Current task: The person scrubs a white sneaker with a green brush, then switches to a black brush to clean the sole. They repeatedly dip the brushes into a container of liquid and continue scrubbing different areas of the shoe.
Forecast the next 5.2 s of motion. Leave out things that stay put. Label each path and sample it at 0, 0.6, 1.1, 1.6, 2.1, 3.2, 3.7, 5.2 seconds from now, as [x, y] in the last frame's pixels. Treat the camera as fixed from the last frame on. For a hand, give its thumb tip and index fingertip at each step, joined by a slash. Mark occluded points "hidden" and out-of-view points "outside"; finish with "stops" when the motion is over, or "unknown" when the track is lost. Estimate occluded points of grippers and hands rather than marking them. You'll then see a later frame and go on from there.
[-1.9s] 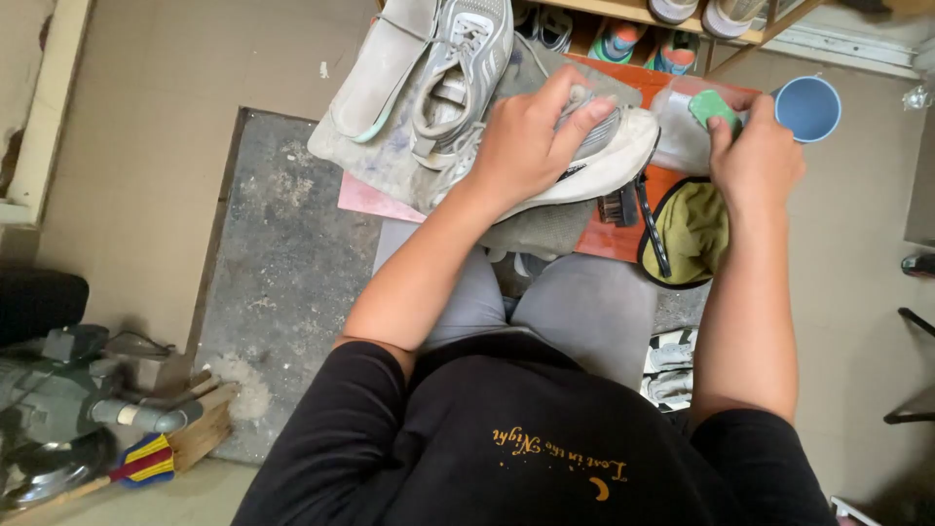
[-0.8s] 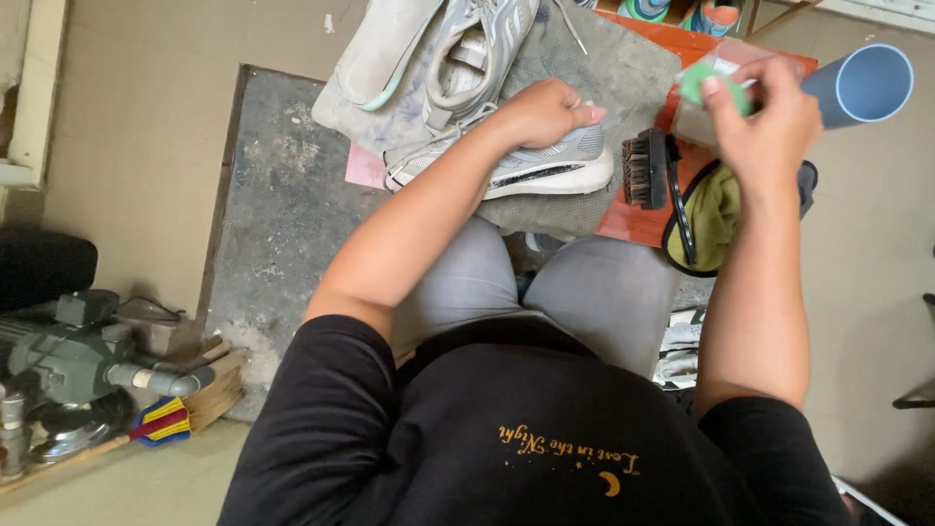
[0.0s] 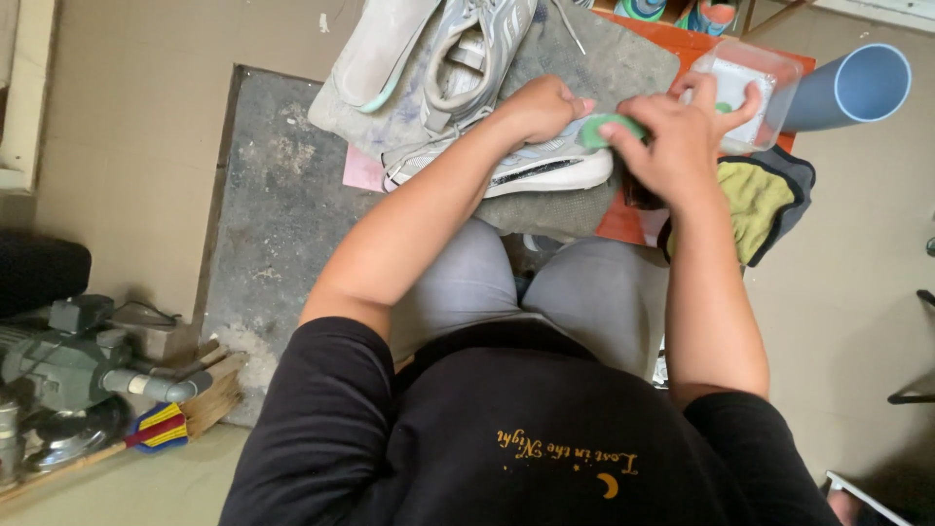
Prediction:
green scrub brush: [650, 126] [640, 130] [639, 141] [632, 148] [651, 155] [646, 165] [642, 157] [619, 135]
right hand: [594, 131]/[611, 126] [585, 120]/[622, 129] [580, 131]/[617, 139] [617, 139]/[626, 121] [616, 144]/[624, 130] [598, 142]/[619, 143] [608, 136]/[625, 129] [569, 143]/[578, 135]

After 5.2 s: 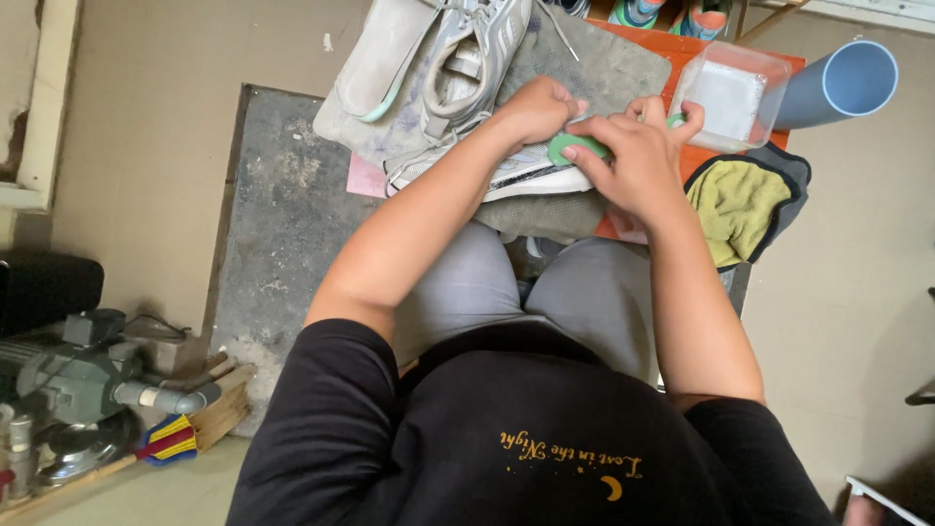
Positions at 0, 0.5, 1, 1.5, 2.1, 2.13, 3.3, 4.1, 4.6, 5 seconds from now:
green scrub brush: [614, 137] [635, 112] [614, 139] [597, 145] [599, 151] [579, 158] [598, 145] [575, 160] [594, 147] [547, 171]
right hand: [565, 147]/[574, 139] [570, 122]/[631, 92] [557, 148]/[605, 127] [535, 158]/[575, 136] [538, 146]/[581, 125] [531, 151]/[575, 132] [589, 130]/[595, 113] [553, 157]/[566, 133] [573, 134]/[597, 121] [522, 167]/[539, 145]

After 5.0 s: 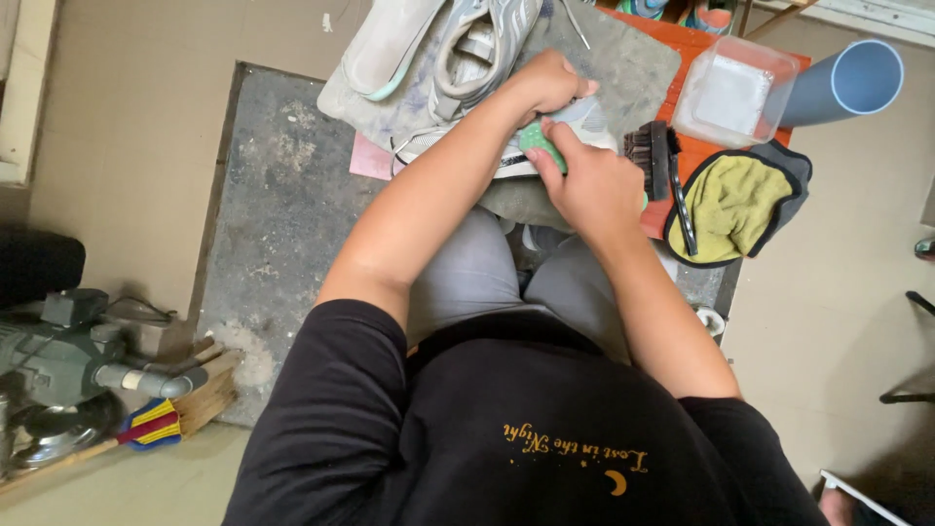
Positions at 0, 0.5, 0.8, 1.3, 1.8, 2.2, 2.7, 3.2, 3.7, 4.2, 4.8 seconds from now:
green scrub brush: [557, 158] [631, 132] [630, 136] [592, 172] [644, 155] [664, 137] [627, 145] [600, 148] [629, 146] [660, 144] [599, 157]
right hand: [533, 153]/[550, 131] [603, 113]/[629, 110] [606, 118]/[628, 116] [568, 163]/[585, 141] [609, 148]/[610, 127] [633, 131]/[623, 123] [588, 141]/[585, 130] [540, 150]/[551, 140] [576, 138]/[618, 137] [605, 130]/[658, 139] [534, 155]/[589, 121]

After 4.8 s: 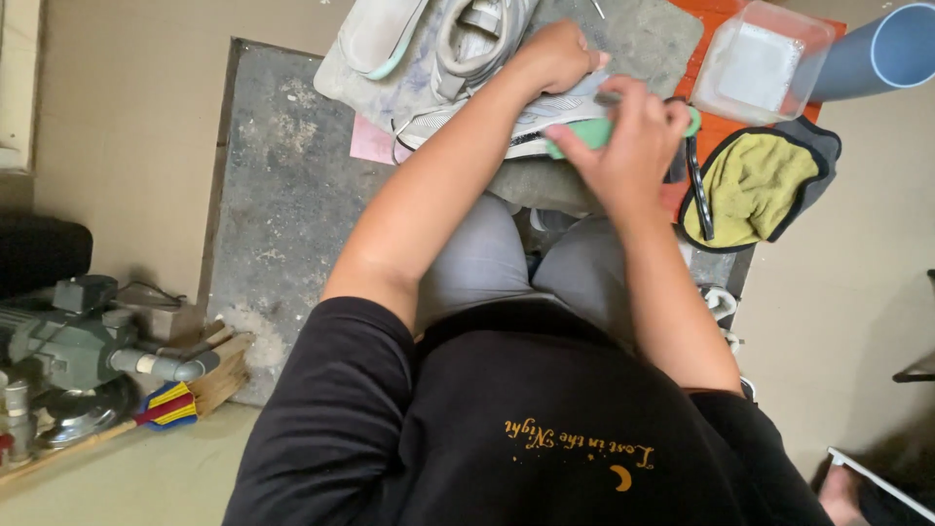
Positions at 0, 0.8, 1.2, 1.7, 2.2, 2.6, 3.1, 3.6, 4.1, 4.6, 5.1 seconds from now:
white and grey sneaker: [530, 121] [536, 119] [530, 117] [527, 110] [531, 111] [533, 109] [519, 115] [563, 95] [570, 84] stops
green scrub brush: [614, 133] [695, 139] [628, 154] [622, 165] [605, 165] [639, 151] [641, 131] [665, 114] [630, 106] [581, 135] [645, 94]
left hand: [609, 58]/[579, 70] [607, 57]/[581, 66] [598, 56]/[564, 59] [599, 52]/[570, 61] [601, 51]/[570, 54] [604, 48]/[575, 53] [498, 177]/[511, 92] [560, 140]/[558, 80] [566, 137]/[551, 70] [562, 130]/[550, 58] [565, 135]/[542, 37]
right hand: [544, 132]/[603, 93] [636, 110]/[692, 116] [558, 145]/[596, 128] [590, 135]/[610, 135] [591, 135]/[596, 114] [634, 126]/[633, 98] [649, 120]/[645, 112] [655, 115]/[669, 74] [611, 93]/[626, 62] [563, 125]/[565, 91] [624, 84]/[635, 50]

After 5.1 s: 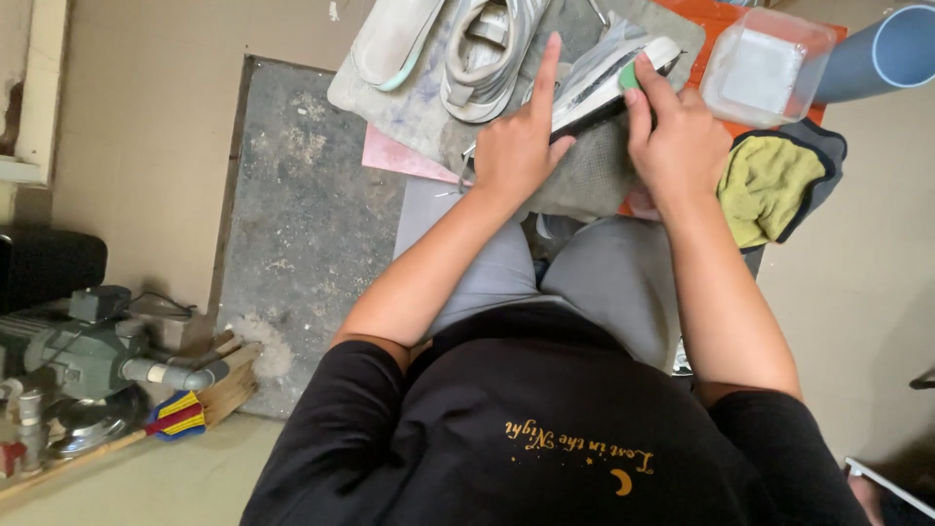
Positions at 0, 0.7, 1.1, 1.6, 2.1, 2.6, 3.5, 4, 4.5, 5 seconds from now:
white and grey sneaker: [579, 91] [579, 83] [578, 84] [574, 83] [572, 94] [578, 86] [571, 99] [574, 98] [586, 91] [610, 61]
green scrub brush: [652, 102] [591, 136] [591, 139] [595, 135] [642, 106] [577, 146] [611, 120] [649, 100] [693, 71] [748, 54]
left hand: [573, 143]/[551, 49] [573, 135]/[549, 49] [571, 140]/[546, 50] [576, 135]/[545, 46] [572, 140]/[542, 49] [552, 131]/[544, 50] [565, 150]/[541, 129] [568, 144]/[538, 124] [573, 139]/[541, 126] [588, 139]/[557, 102]
right hand: [631, 93]/[642, 60] [575, 127]/[574, 91] [574, 133]/[574, 94] [574, 125]/[583, 84] [619, 94]/[632, 51] [562, 146]/[565, 103] [592, 114]/[593, 75] [634, 84]/[645, 45] [698, 49]/[687, 31] [799, 2]/[696, 1]

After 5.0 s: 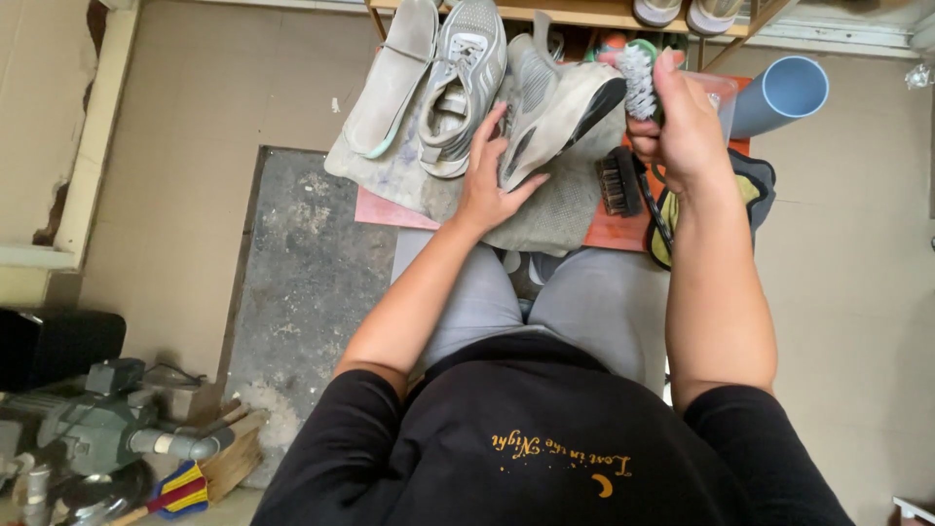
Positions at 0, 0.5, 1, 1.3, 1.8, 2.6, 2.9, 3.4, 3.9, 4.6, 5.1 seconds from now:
white and grey sneaker: [552, 111] [540, 151] [560, 168] [569, 168] [566, 163] [597, 159] [608, 148] [612, 138] stops
green scrub brush: [646, 91] [621, 129] [663, 113] [670, 131] [656, 147] [748, 125] [764, 123] [732, 144] [726, 156] [719, 152] [751, 120]
left hand: [545, 174]/[513, 147] [578, 166]/[540, 101] [605, 204]/[571, 112] [621, 216]/[553, 119] [636, 233]/[538, 133] [648, 193]/[608, 124] [661, 183]/[618, 114] [657, 166]/[626, 105] [631, 154]/[626, 97] [639, 166]/[613, 104] [637, 181]/[610, 97]
right hand: [666, 49]/[602, 58] [611, 130]/[598, 82] [582, 140]/[573, 120] [588, 164]/[630, 130] [567, 175]/[632, 143] [647, 117]/[738, 110] [663, 112]/[737, 106] [643, 127]/[692, 138] [640, 140]/[690, 143] [617, 160]/[685, 157] [638, 166]/[714, 127]

